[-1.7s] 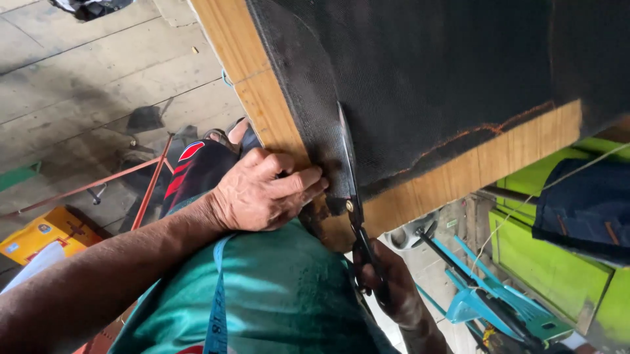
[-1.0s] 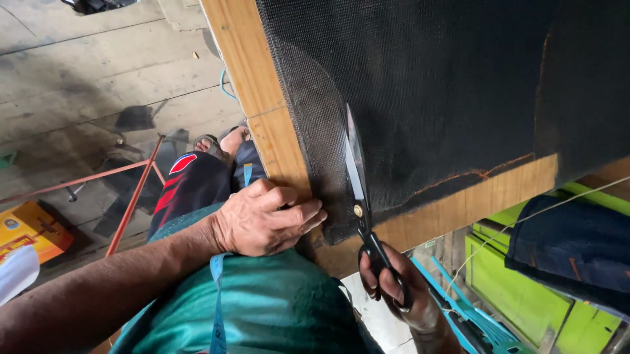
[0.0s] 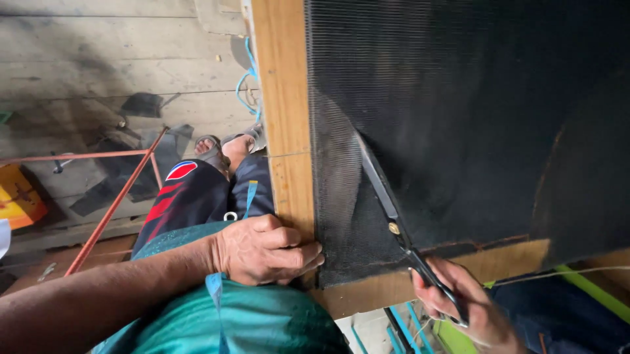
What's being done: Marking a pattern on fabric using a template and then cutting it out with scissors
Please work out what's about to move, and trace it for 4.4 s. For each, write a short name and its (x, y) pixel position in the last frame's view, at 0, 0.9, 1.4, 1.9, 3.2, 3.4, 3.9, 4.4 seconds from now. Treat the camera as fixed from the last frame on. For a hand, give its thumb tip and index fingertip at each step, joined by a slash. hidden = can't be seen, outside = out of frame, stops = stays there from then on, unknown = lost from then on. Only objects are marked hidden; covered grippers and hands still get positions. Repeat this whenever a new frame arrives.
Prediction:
black-handled tailor's scissors: (397, 226) (423, 177) (406, 156) (449, 329) outside (308, 335) (328, 319) (306, 308)
tapered black mesh scrap: (335, 177) (335, 177) (335, 177) (285, 164) (368, 133) (399, 121) (407, 114) (409, 116)
left hand: (297, 271)/(322, 251) (308, 269)/(319, 257) (311, 273)/(322, 256) (317, 252)/(344, 241) (450, 171)/(442, 206) (428, 209)/(412, 233) (430, 206)/(409, 228) (429, 212)/(411, 228)
right hand: (425, 289)/(418, 287) (479, 217)/(448, 201) (456, 214)/(473, 213) outside outside outside outside outside

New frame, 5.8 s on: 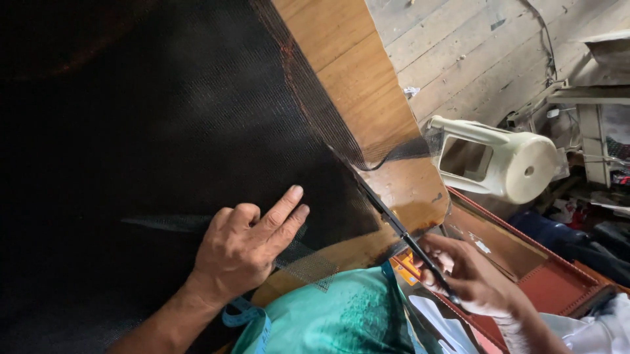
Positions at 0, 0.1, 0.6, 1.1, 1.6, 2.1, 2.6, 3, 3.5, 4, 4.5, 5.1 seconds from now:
black-handled tailor's scissors: (390, 218) (386, 216) (378, 221) (358, 227) (349, 222) (327, 214) (311, 205) (305, 198) (367, 187) (365, 135) (344, 128) (329, 116)
tapered black mesh scrap: (212, 229) (209, 228) (201, 228) (198, 228) (153, 156) (158, 158) (158, 156) (157, 155) (155, 161) (156, 163) (150, 156) (148, 158)
left hand: (268, 221)/(306, 205) (270, 221)/(305, 205) (263, 222)/(303, 207) (261, 220)/(302, 209) (120, 116)/(167, 91) (115, 119)/(167, 92) (115, 111)/(170, 94) (113, 111)/(169, 94) (119, 122)/(169, 99) (132, 111)/(164, 97) (108, 117)/(160, 98) (109, 114)/(160, 97)
right hand: (420, 272)/(416, 272) (414, 270)/(410, 269) (392, 268)/(390, 265) (360, 271)/(363, 271) (346, 269)/(359, 270) (319, 260)/(328, 264) (300, 250)/(300, 250) (293, 246)/(296, 249) (400, 235)/(380, 238) (401, 196)/(407, 196) (374, 195)/(383, 201) (352, 190)/(365, 194)

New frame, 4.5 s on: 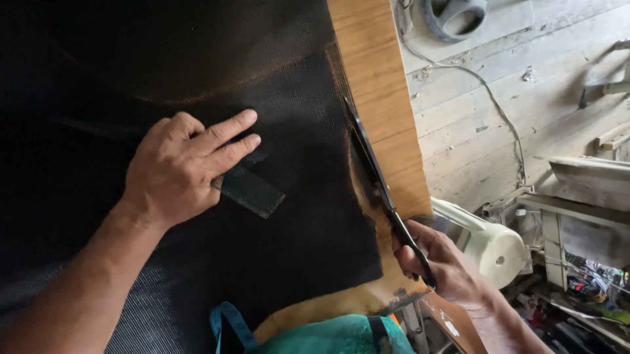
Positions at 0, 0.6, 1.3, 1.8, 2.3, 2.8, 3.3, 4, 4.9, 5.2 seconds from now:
black-handled tailor's scissors: (382, 192) (374, 180) (367, 158) (364, 151) (373, 153) (491, 167) (457, 9) outside outside (378, 2)
tapered black mesh scrap: (231, 180) (229, 181) (231, 181) (229, 179) (234, 175) (302, 162) (362, 150) (366, 154) stops
left hand: (211, 143)/(256, 138) (212, 141)/(255, 137) (218, 140)/(257, 136) (213, 144)/(255, 138) (221, 153)/(259, 139) (243, 164)/(273, 140) (346, 154)/(357, 104) (338, 151)/(358, 107) (346, 151)/(358, 108) (346, 148)/(358, 108)
right hand: (401, 251)/(401, 258) (386, 243)/(390, 248) (375, 217)/(387, 224) (371, 210)/(380, 217) (379, 198)/(387, 220) (542, 211)/(517, 210) (536, 9)/(521, 26) outside outside outside

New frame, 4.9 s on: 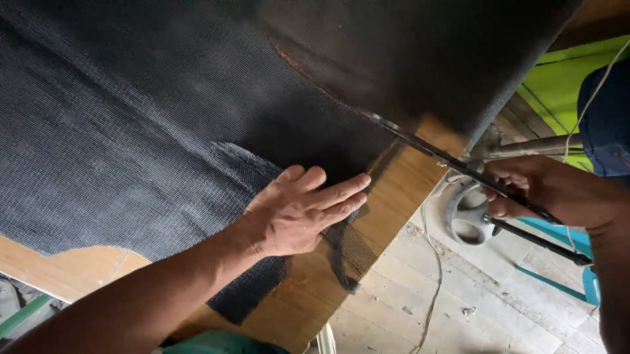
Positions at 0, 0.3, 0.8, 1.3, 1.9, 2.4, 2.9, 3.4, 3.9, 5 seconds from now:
black-handled tailor's scissors: (446, 158) (443, 159) (409, 146) (386, 143) (349, 133) (324, 134) (298, 125) (283, 110) (267, 83) (337, 69)
tapered black mesh scrap: (332, 231) (333, 231) (333, 232) (330, 228) (258, 130) (183, 28) (194, 29) (190, 27) (190, 29) (173, 24)
left hand: (325, 213)/(364, 198) (327, 211)/(365, 197) (324, 216)/(365, 198) (328, 214)/(365, 196) (176, 57)/(211, 32) (184, 13)/outside (180, 23)/outside (186, 21)/outside (187, 27)/outside (178, 25)/outside
right hand: (485, 212)/(493, 204) (481, 205)/(488, 204) (445, 193)/(446, 194) (400, 189)/(435, 193) (350, 181)/(383, 195) (326, 191)/(330, 201) (279, 188)/(288, 209) (249, 158)/(273, 195) (229, 130)/(256, 175) (382, 94)/(385, 154)

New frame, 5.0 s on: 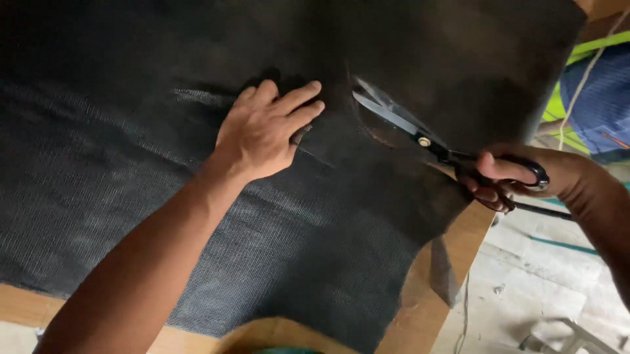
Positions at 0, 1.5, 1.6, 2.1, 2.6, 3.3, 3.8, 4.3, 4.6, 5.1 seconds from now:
black-handled tailor's scissors: (428, 144) (413, 128) (416, 122) (419, 120) (419, 117) (414, 120) (389, 105) (365, 90) (358, 84) (313, 59)
tapered black mesh scrap: (298, 136) (298, 147) (298, 146) (299, 146) stops
right hand: (484, 164)/(477, 197) (456, 157)/(470, 178) (456, 154)/(476, 170) (456, 153)/(480, 158) (449, 148)/(468, 155) (462, 139)/(463, 164) (422, 137)/(441, 148) (392, 120)/(422, 132) (386, 118)/(419, 121) (368, 88)/(381, 94)

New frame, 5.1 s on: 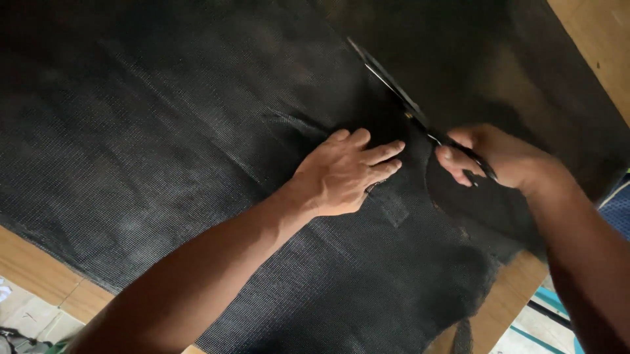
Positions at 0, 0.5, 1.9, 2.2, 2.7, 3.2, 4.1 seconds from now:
black-handled tailor's scissors: (413, 115) (379, 80) outside (304, 3) (233, 284) outside outside
tapered black mesh scrap: (372, 191) (376, 189) (379, 191) (376, 192) hidden hidden outside
left hand: (369, 180)/(400, 162) (371, 187)/(398, 162) (364, 181)/(395, 162) (371, 185)/(398, 165) (404, 173)/(419, 158) outside outside
right hand: (458, 157)/(474, 168) (398, 117)/(435, 141) (330, 33)/(368, 66) (323, 47)/(362, 72) unknown

